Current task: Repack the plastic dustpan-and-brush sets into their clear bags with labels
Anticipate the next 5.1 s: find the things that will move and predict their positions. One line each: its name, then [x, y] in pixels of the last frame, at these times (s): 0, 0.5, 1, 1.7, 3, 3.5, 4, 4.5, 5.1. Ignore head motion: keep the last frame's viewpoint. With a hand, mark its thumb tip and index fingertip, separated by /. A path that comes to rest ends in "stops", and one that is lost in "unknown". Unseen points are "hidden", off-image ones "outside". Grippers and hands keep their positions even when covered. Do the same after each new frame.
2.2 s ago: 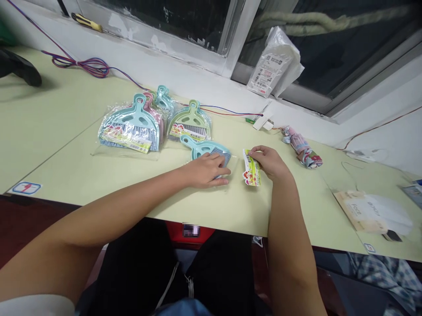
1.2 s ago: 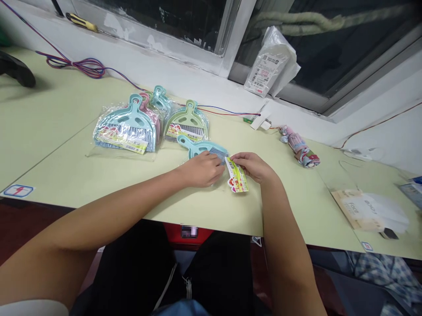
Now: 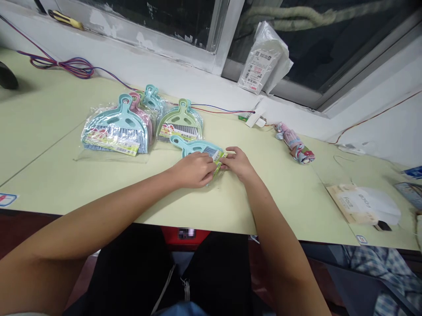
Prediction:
small blue dustpan set in clear bag: [200, 149] [202, 161] [203, 160] [202, 160] [197, 159] stops
small colourful label card: [219, 161] [210, 165] [207, 163] [205, 162] [203, 163] stops
left hand: [212, 173]/[210, 175] [190, 143]/[197, 142] [191, 145]/[197, 144] [191, 144]/[196, 144] [182, 136]/[182, 136] [183, 137]/[183, 136] [178, 133]/[179, 133] [178, 134]/[179, 137] [179, 136]/[179, 138]
right hand: [219, 160]/[226, 151] [215, 158]/[224, 149] [209, 156]/[221, 145] [208, 160]/[220, 149] [211, 160]/[222, 157] [206, 162]/[217, 160] [214, 165]/[219, 163] [213, 167]/[217, 161] [210, 165]/[212, 160]

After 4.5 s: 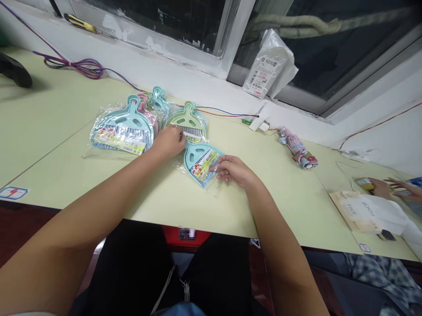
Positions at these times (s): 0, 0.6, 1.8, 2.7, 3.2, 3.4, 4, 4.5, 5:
right hand: [217, 169]/[221, 163] [214, 167]/[216, 161] [214, 162]/[214, 161] [212, 167]/[212, 164] [211, 170]/[213, 164] [209, 169]/[211, 164] stops

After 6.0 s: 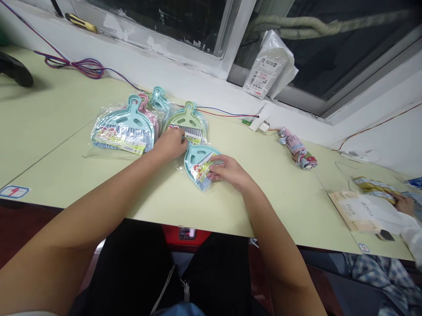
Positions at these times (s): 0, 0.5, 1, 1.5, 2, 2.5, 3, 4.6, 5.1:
small blue dustpan set in clear bag: [200, 162] [204, 165] [205, 165] [200, 163] [200, 163] [205, 165] [212, 164] hidden hidden
small colourful label card: [204, 168] [203, 170] [206, 169] [204, 168] [204, 168] [208, 168] [218, 167] hidden hidden
left hand: [186, 139]/[185, 139] [202, 167]/[201, 165] [201, 160]/[202, 158] [189, 138]/[190, 136] [190, 139]/[190, 139] [189, 141]/[186, 142] [198, 149]/[191, 154] [202, 145]/[200, 150] [204, 149]/[202, 156]
right hand: [210, 167]/[210, 161] [209, 169]/[210, 162] [226, 154]/[223, 154] [215, 174]/[213, 160] [208, 168]/[209, 159] [226, 168]/[233, 163] [232, 161]/[235, 151] unknown

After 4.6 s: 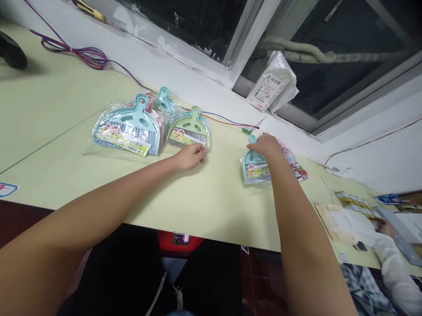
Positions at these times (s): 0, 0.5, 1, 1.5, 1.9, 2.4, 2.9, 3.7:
large light blue dustpan: [130, 126] [130, 126] [130, 126] [130, 126] [130, 126] [130, 126] [130, 126] [126, 136]
light blue hand brush: [134, 123] [134, 123] [134, 123] [134, 123] [134, 123] [134, 123] [134, 123] [131, 137]
long colourful label card: [123, 140] [123, 140] [123, 140] [123, 140] [123, 140] [123, 140] [123, 140] [124, 154]
large clear plastic bag: [126, 133] [126, 133] [126, 133] [126, 133] [126, 133] [126, 133] [126, 133] [122, 145]
left hand: [208, 151]/[204, 156] [209, 156]/[206, 161] [209, 156]/[206, 161] [207, 158]/[205, 163] [207, 159]/[205, 164] [199, 139]/[202, 138] [185, 130]/[184, 119] [141, 114]/[123, 105]

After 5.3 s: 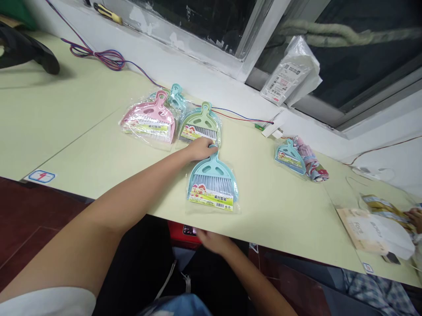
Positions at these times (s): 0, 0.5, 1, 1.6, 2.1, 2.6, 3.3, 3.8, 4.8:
large light blue dustpan: [213, 182] [217, 176] [224, 160] [226, 151] [226, 151] [225, 151] [224, 150] [218, 138] [231, 152]
light blue hand brush: [213, 178] [217, 173] [225, 158] [227, 147] [227, 147] [226, 147] [226, 147] [218, 138] [232, 152]
long colourful label card: [212, 197] [218, 191] [231, 172] [234, 159] [231, 160] [231, 158] [233, 162] [257, 153] hidden
large clear plastic bag: [212, 187] [217, 182] [223, 164] [224, 156] [224, 156] [223, 156] [223, 155] [218, 142] [226, 152]
left hand: [219, 149]/[210, 152] [216, 140]/[211, 147] [204, 126]/[206, 132] [201, 122]/[202, 127] [201, 122]/[202, 127] [200, 121]/[202, 127] [201, 121]/[201, 126] [189, 109]/[190, 117] [212, 126]/[209, 126]
right hand: [184, 245]/[187, 242] [242, 151]/[239, 164] [242, 155]/[240, 165] [249, 155]/[251, 157] [244, 163]/[242, 158] [242, 162]/[242, 158] [242, 158]/[242, 157] [261, 158]/[266, 158] [240, 156]/[243, 160]

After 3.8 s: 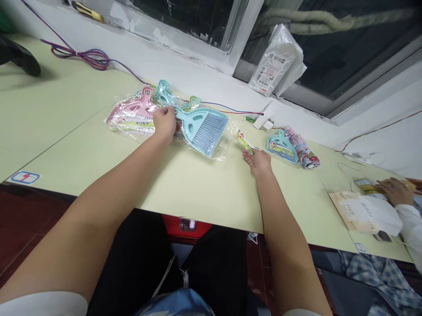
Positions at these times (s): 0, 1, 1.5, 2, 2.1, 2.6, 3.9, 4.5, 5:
large light blue dustpan: [203, 129] [217, 142] [219, 144] [249, 131] [256, 130] [255, 131] [217, 140] [214, 164] [215, 166]
light blue hand brush: [204, 129] [218, 142] [219, 144] [249, 133] [256, 132] [255, 133] [218, 141] [217, 164] [220, 166]
long colourful label card: [245, 143] hidden hidden [236, 146] stops
large clear plastic bag: [204, 133] [212, 142] [203, 126] [195, 123] [200, 126] [212, 139] hidden hidden hidden
left hand: [174, 103]/[176, 112] [198, 119]/[196, 119] [192, 112]/[190, 115] [192, 107]/[186, 117] [195, 115]/[189, 121] [202, 133]/[197, 118] [205, 119]/[208, 120] [221, 136]/[226, 138] [221, 139]/[225, 136]
right hand: [251, 148]/[255, 148] [228, 147]/[232, 151] [232, 146]/[238, 150] [257, 140]/[262, 145] [263, 142]/[266, 144] [263, 143]/[265, 145] [246, 139]/[242, 145] [227, 151]/[215, 148] [221, 152]/[215, 156]

